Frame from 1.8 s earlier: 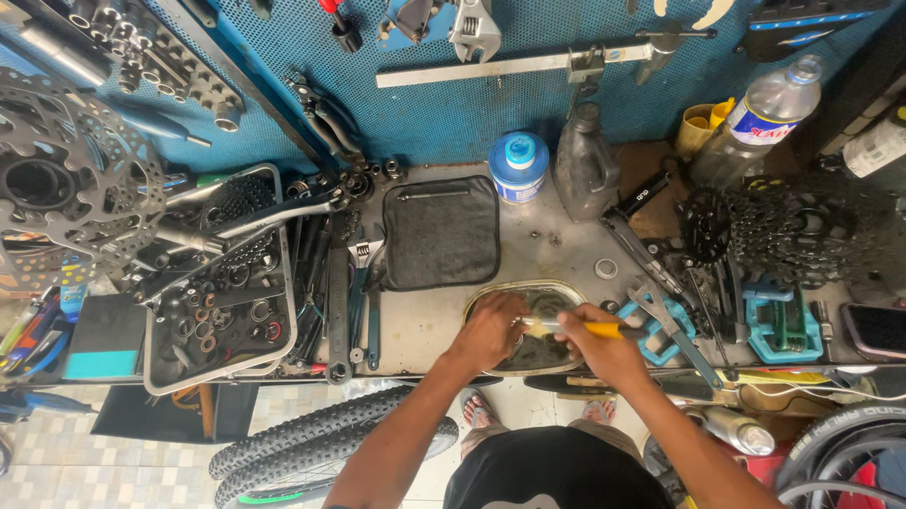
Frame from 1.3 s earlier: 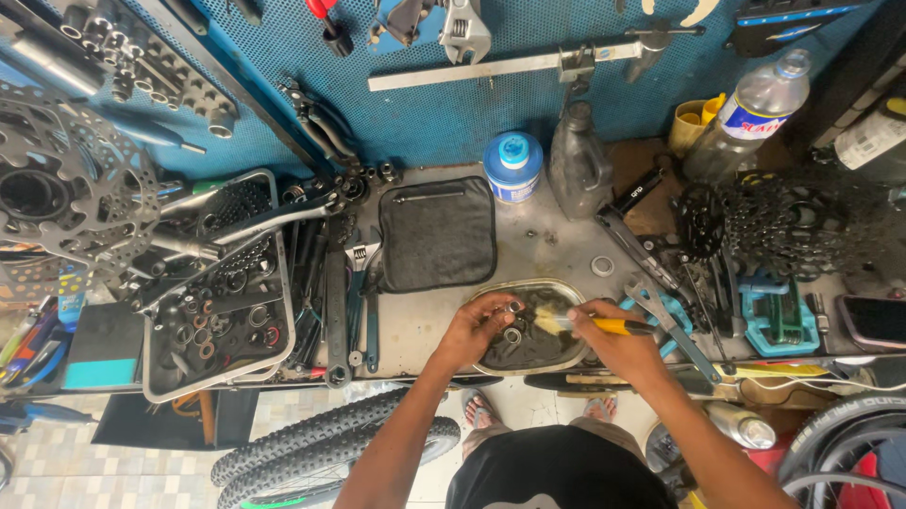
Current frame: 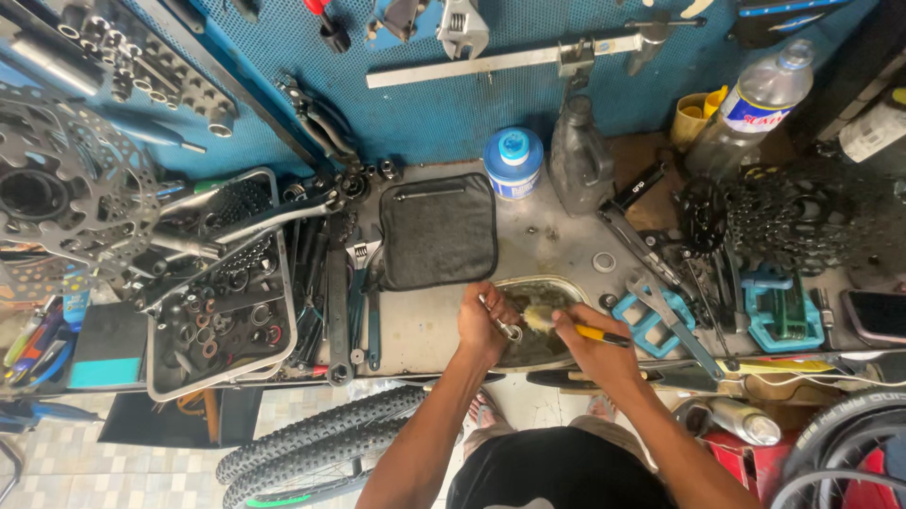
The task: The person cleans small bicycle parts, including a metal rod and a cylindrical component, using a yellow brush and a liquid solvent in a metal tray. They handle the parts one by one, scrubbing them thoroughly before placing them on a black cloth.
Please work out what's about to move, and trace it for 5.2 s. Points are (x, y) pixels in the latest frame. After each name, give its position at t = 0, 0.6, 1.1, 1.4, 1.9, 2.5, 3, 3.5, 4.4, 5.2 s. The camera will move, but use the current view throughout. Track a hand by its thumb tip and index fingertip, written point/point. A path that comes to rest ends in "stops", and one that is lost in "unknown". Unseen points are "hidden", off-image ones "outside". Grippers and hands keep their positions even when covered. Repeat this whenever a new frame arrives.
yellow-handled brush: (578, 328) (577, 331) (579, 329) (573, 307) (580, 317) (579, 328) (584, 312) (585, 327) (580, 314) (585, 311)
silver metal cylinder: (498, 321) (499, 313) (507, 300) (511, 299) (517, 297) (511, 302) (514, 303) (505, 298) (509, 306) (512, 292)
left hand: (488, 281)/(487, 302) (489, 275)/(491, 291) (511, 296)/(509, 275) (507, 300)/(509, 272) (511, 297)/(511, 273) (520, 305)/(509, 276) (512, 309)/(513, 281) (506, 302)/(503, 271) (507, 304)/(506, 278) (510, 291)/(509, 270)
right hand: (551, 315)/(556, 326) (558, 315)/(559, 328) (562, 325)/(569, 318) (560, 288)/(554, 303) (564, 300)/(560, 311) (565, 329)/(572, 318) (566, 299)/(561, 313) (563, 311)/(563, 314) (566, 302)/(559, 316) (569, 295)/(563, 306)

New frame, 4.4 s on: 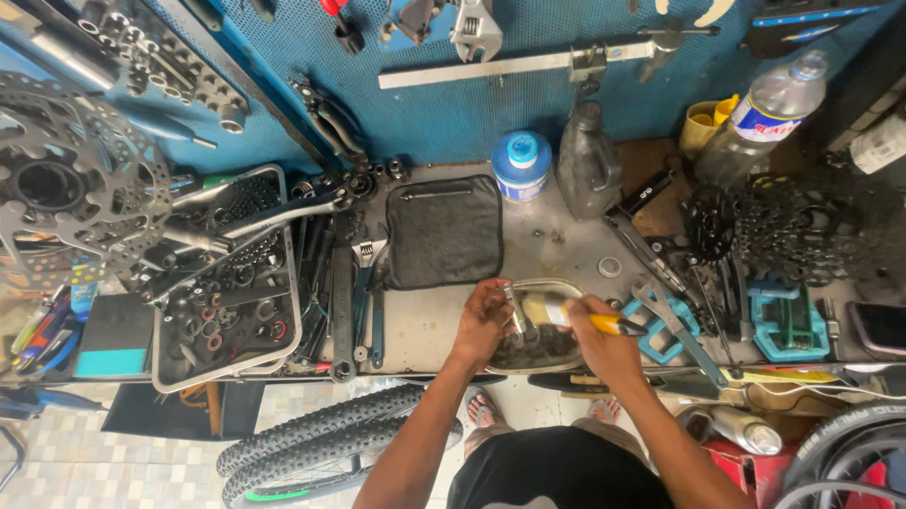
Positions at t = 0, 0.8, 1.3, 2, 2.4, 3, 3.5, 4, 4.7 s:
yellow-handled brush: (585, 320) (589, 316) (605, 327) (598, 341) (608, 319) (592, 321) (580, 320) (584, 324) (577, 333)
silver metal cylinder: (514, 310) (517, 296) (476, 255) (429, 208) (425, 210) stops
left hand: (511, 308)/(510, 283) (514, 295)/(514, 275) (541, 315)/(541, 293) (432, 213)/(440, 205) (438, 220)/(442, 205) (513, 314)/(516, 305) (511, 312)/(511, 294) (511, 308)/(515, 297) (514, 313)/(524, 306)
right hand: (570, 307)/(563, 322) (574, 300)/(568, 312) (586, 318)/(587, 315) (582, 332)/(587, 323) (591, 312)/(594, 305) (577, 315)/(580, 305) (559, 306)/(556, 310) (564, 318)/(567, 313) (563, 332)/(559, 317)

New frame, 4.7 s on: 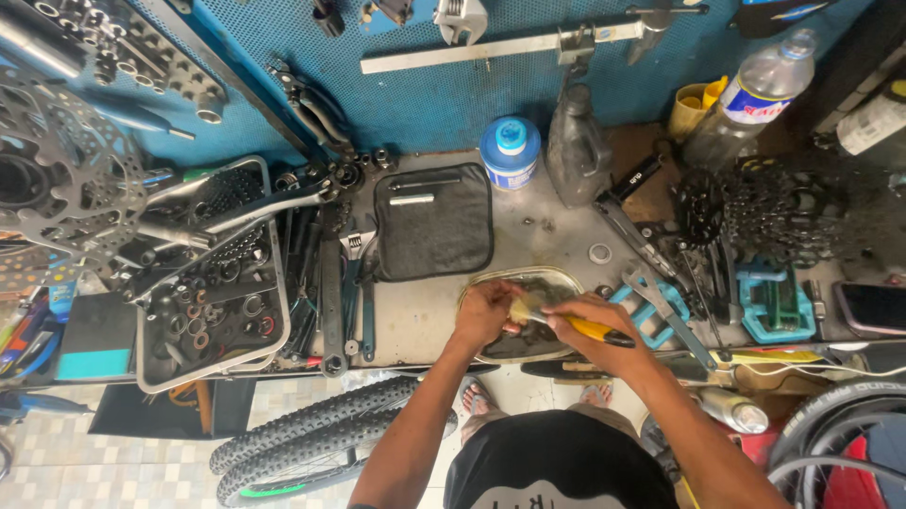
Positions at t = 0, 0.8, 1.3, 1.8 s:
yellow-handled brush: (572, 324) (576, 311) (582, 312) (584, 310)
right hand: (558, 323)/(553, 308) (557, 301)/(560, 302) (565, 300)/(561, 304) (565, 307)/(569, 304)

